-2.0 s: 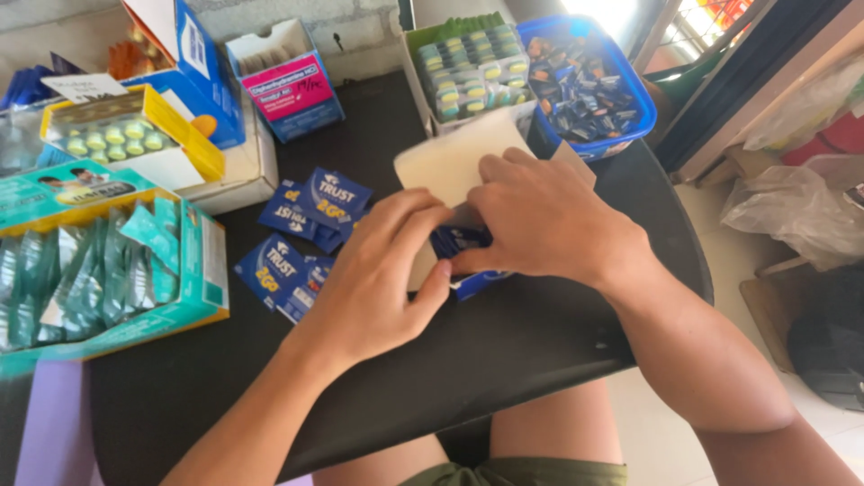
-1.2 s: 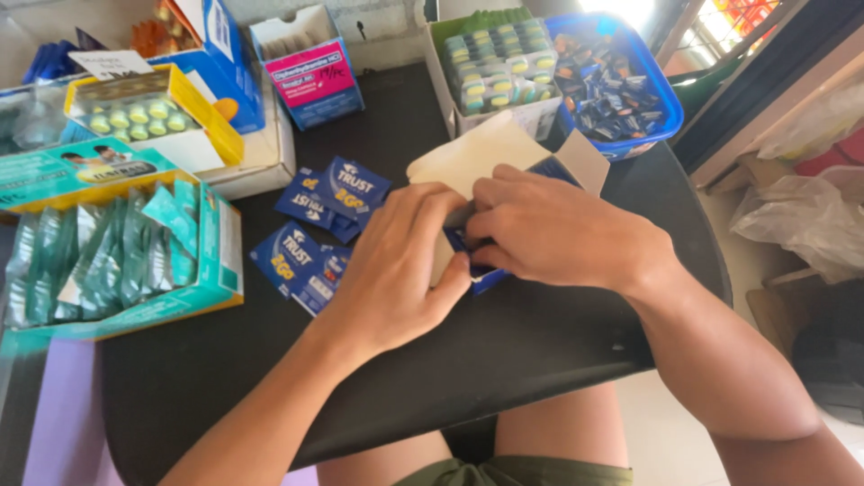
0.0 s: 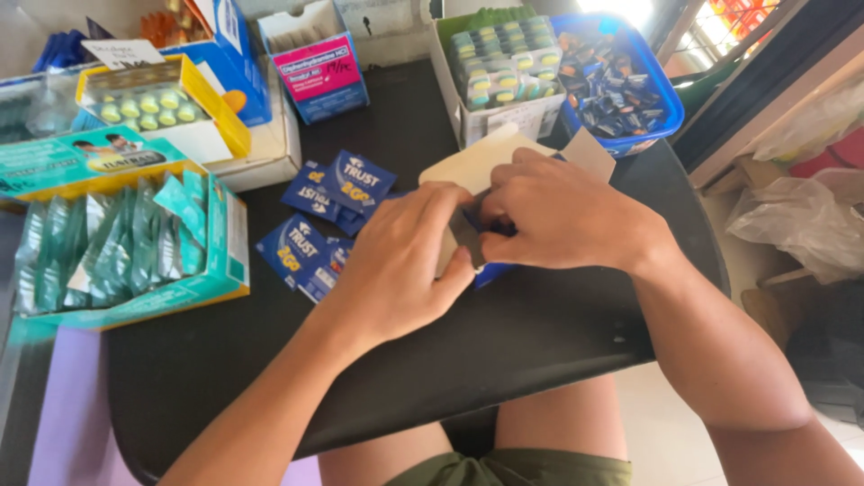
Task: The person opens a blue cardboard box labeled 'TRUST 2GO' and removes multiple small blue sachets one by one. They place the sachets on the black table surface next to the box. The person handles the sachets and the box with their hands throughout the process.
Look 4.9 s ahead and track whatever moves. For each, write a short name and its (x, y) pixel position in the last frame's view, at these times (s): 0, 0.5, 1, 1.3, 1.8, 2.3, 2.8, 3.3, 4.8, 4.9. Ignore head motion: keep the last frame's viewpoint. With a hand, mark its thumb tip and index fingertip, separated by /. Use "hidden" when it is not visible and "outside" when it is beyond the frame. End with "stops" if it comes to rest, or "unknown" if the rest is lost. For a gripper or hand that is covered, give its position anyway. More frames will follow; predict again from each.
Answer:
blue TRUST 2GO cardboard box: (510, 216) (512, 221) (489, 215) (489, 215) (489, 215) (489, 215) (489, 215) (524, 206) stops
blue TRUST 2GO sachet: (486, 224) (477, 230) (424, 203) (383, 221) (405, 258) hidden hidden hidden hidden hidden
left hand: (465, 254)/(462, 200) (463, 227)/(462, 204) (394, 194)/(384, 186) (363, 214)/(352, 199) (391, 266)/(398, 244) (389, 279)/(380, 266) (479, 264)/(460, 189) (474, 244)/(471, 213) (459, 199)/(395, 108) (449, 195)/(387, 105)
right hand: (489, 250)/(492, 234) (491, 210)/(493, 207) (448, 207)/(450, 166) (435, 213)/(452, 184) (424, 250)/(417, 252) (414, 281)/(405, 267) (486, 185)/(479, 166) (496, 233)/(491, 228) (463, 187)/(469, 137) (470, 184)/(470, 129)

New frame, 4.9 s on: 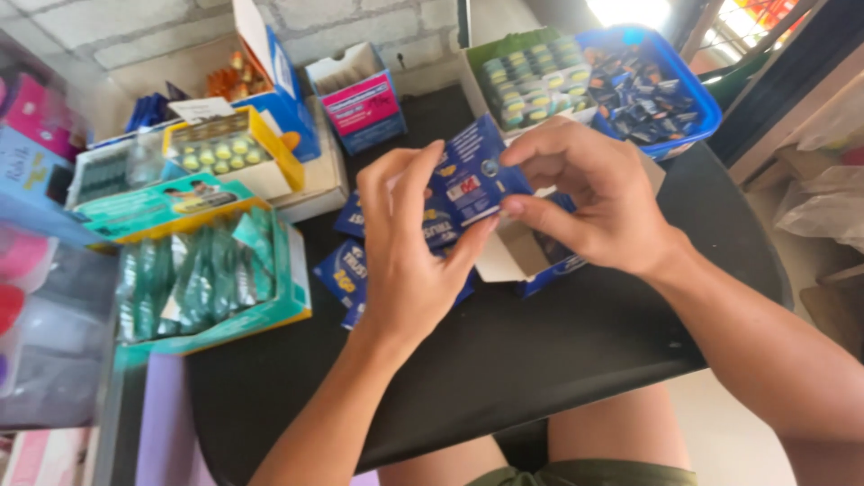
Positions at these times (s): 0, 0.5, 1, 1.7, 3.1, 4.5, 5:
blue TRUST 2GO cardboard box: (556, 232) (556, 232) (556, 232) (556, 232) (556, 232) (572, 221) (557, 223)
blue TRUST 2GO sachet: (473, 171) (460, 159) (467, 188) (480, 217) hidden (423, 232) (423, 232)
left hand: (491, 219)/(436, 143) (464, 199)/(417, 141) (460, 211)/(435, 180) (478, 238)/(470, 230) (446, 212)/(434, 169) (513, 255)/(523, 220) (504, 255)/(516, 211)
right hand: (511, 209)/(510, 159) (509, 186)/(509, 137) (513, 176)/(512, 165) (497, 221)/(494, 203) (483, 248)/(468, 207) (530, 260)/(540, 238) (523, 259)/(532, 229)

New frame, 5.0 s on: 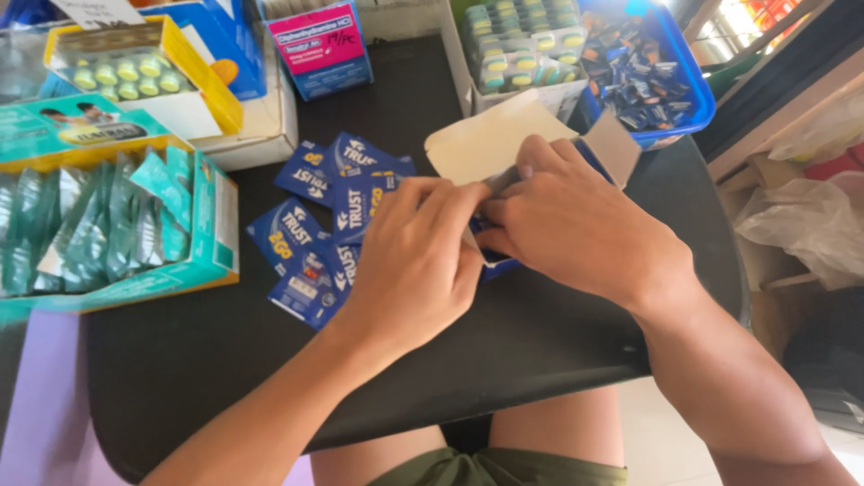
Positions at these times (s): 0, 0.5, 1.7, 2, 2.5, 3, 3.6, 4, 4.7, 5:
blue TRUST 2GO cardboard box: (524, 209) (528, 203) (530, 211) (534, 218) (509, 205) (509, 205) (509, 205) (511, 193) (518, 210) (515, 204)
blue TRUST 2GO sachet: (481, 223) hidden (515, 209) (504, 204) (442, 136) (366, 169) (311, 212) (280, 236) stops
blue TRUST 2GO sachet: hidden hidden hidden hidden hidden hidden hidden hidden (494, 233) (484, 217)
left hand: (461, 239)/(479, 190) (465, 237)/(480, 193) (468, 241)/(473, 227) (492, 228)/(479, 186) (428, 158)/(400, 142) (367, 185)/(331, 149) (410, 208)/(357, 126) (454, 234)/(465, 201) (459, 231)/(474, 206) (456, 225)/(474, 200)
right hand: (482, 245)/(497, 211) (487, 228)/(494, 211) (505, 247)/(503, 202) (517, 222)/(498, 182) (477, 149)/(474, 118) (401, 179)/(401, 163) (441, 169)/(437, 146) (485, 200)/(486, 181) (524, 204)/(497, 202) (470, 240)/(498, 201)

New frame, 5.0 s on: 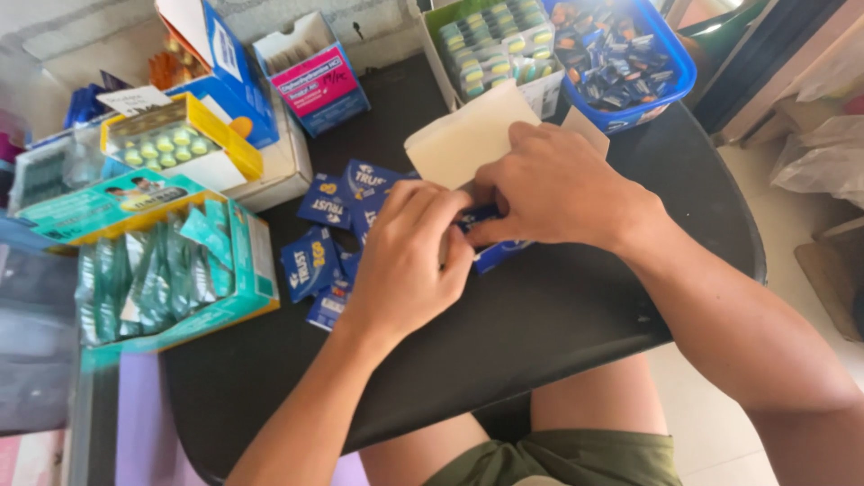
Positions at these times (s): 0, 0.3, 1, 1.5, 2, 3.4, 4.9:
blue TRUST 2GO cardboard box: (501, 203) (499, 202) (496, 215) (497, 213) (483, 207) (492, 213) (490, 225)
blue TRUST 2GO sachet: (479, 219) (480, 223) (481, 236) (475, 235) hidden (469, 250) (443, 175)
left hand: (452, 229)/(463, 205) (454, 229)/(464, 215) (447, 240)/(453, 237) (449, 232)/(445, 232) (442, 242)/(444, 231) (437, 246)/(443, 236) (412, 186)/(406, 190)
right hand: (471, 241)/(492, 202) (474, 238)/(491, 206) (496, 200)/(498, 187) (490, 256)/(469, 230) (480, 240)/(504, 219) (476, 254)/(492, 234) (462, 169)/(455, 141)

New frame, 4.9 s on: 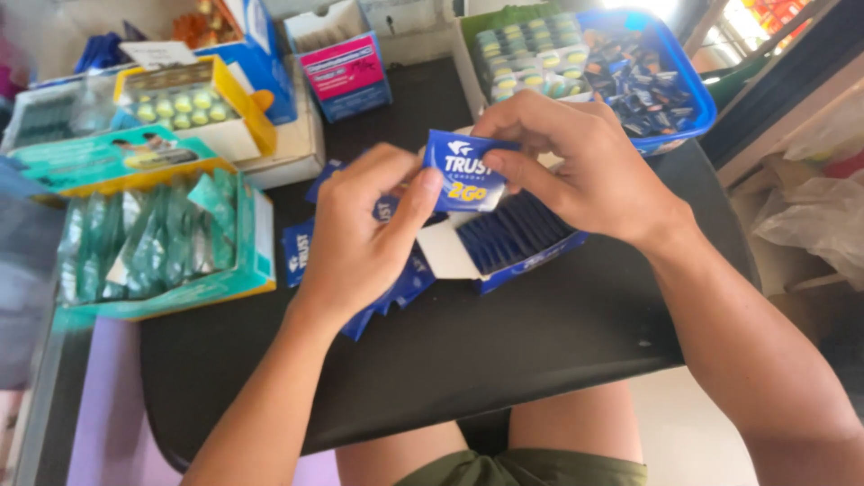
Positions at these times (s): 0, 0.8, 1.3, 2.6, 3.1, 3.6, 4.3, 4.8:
blue TRUST 2GO cardboard box: (516, 235) (516, 235) (516, 220) (517, 226) (514, 215) (508, 219) (511, 220) (498, 223)
blue TRUST 2GO sachet: (468, 171) (338, 254) stops
blue TRUST 2GO sachet: hidden hidden hidden (496, 249) hidden hidden (511, 238) (458, 141)
left hand: (439, 178)/(431, 182) (333, 211)/(334, 187) (480, 242)/(485, 232) (456, 247)/(464, 240) (468, 257)/(467, 248) (466, 252)/(467, 246) (461, 244)/(456, 242) (420, 166)/(421, 150)
right hand: (490, 166)/(486, 138) (427, 259)/(406, 245) (518, 237)/(509, 207) (504, 246)/(495, 222) (490, 249)/(532, 222) (515, 249)/(525, 242) (517, 230)/(501, 212) (495, 150)/(492, 124)

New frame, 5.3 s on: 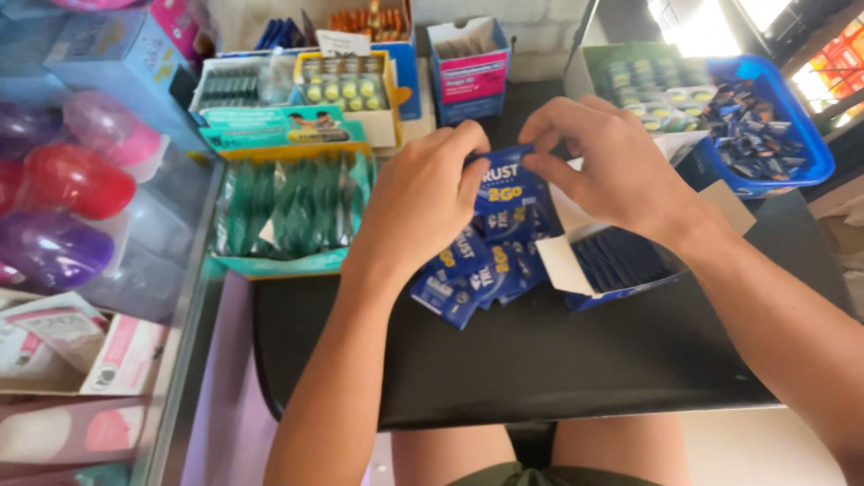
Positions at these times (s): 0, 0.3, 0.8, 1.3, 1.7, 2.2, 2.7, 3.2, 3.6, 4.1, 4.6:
blue TRUST 2GO cardboard box: (630, 250) (630, 250) (622, 247) (644, 255) (637, 254) (629, 251) (620, 246) (635, 249) (647, 262) stops
blue TRUST 2GO sachet: (501, 181) (467, 202) (440, 225) (440, 225) (440, 225) (440, 225) (440, 225) (440, 225) (440, 225) (440, 225) hidden
blue TRUST 2GO sachet: hidden hidden hidden hidden (611, 279) (599, 269) (605, 259) (611, 248) (623, 233) (622, 231) (534, 176)
left hand: (488, 162)/(480, 154) (439, 189)/(445, 175) (572, 231)/(563, 224) (574, 295)/(577, 295) (568, 287)/(574, 292) (599, 290)/(571, 291) (593, 283)/(570, 287) (607, 257)/(607, 227) (592, 236)/(600, 194) (590, 237)/(582, 207) (481, 171)/(475, 153)
right hand: (530, 160)/(535, 134) (482, 182)/(477, 164) (591, 219)/(592, 207) (616, 302)/(616, 298) (621, 274)/(638, 260) (596, 273)/(621, 261) (604, 277)/(629, 282) (615, 266)/(613, 241) (632, 222)/(628, 222) (649, 237)/(638, 217) (561, 163)/(554, 131)

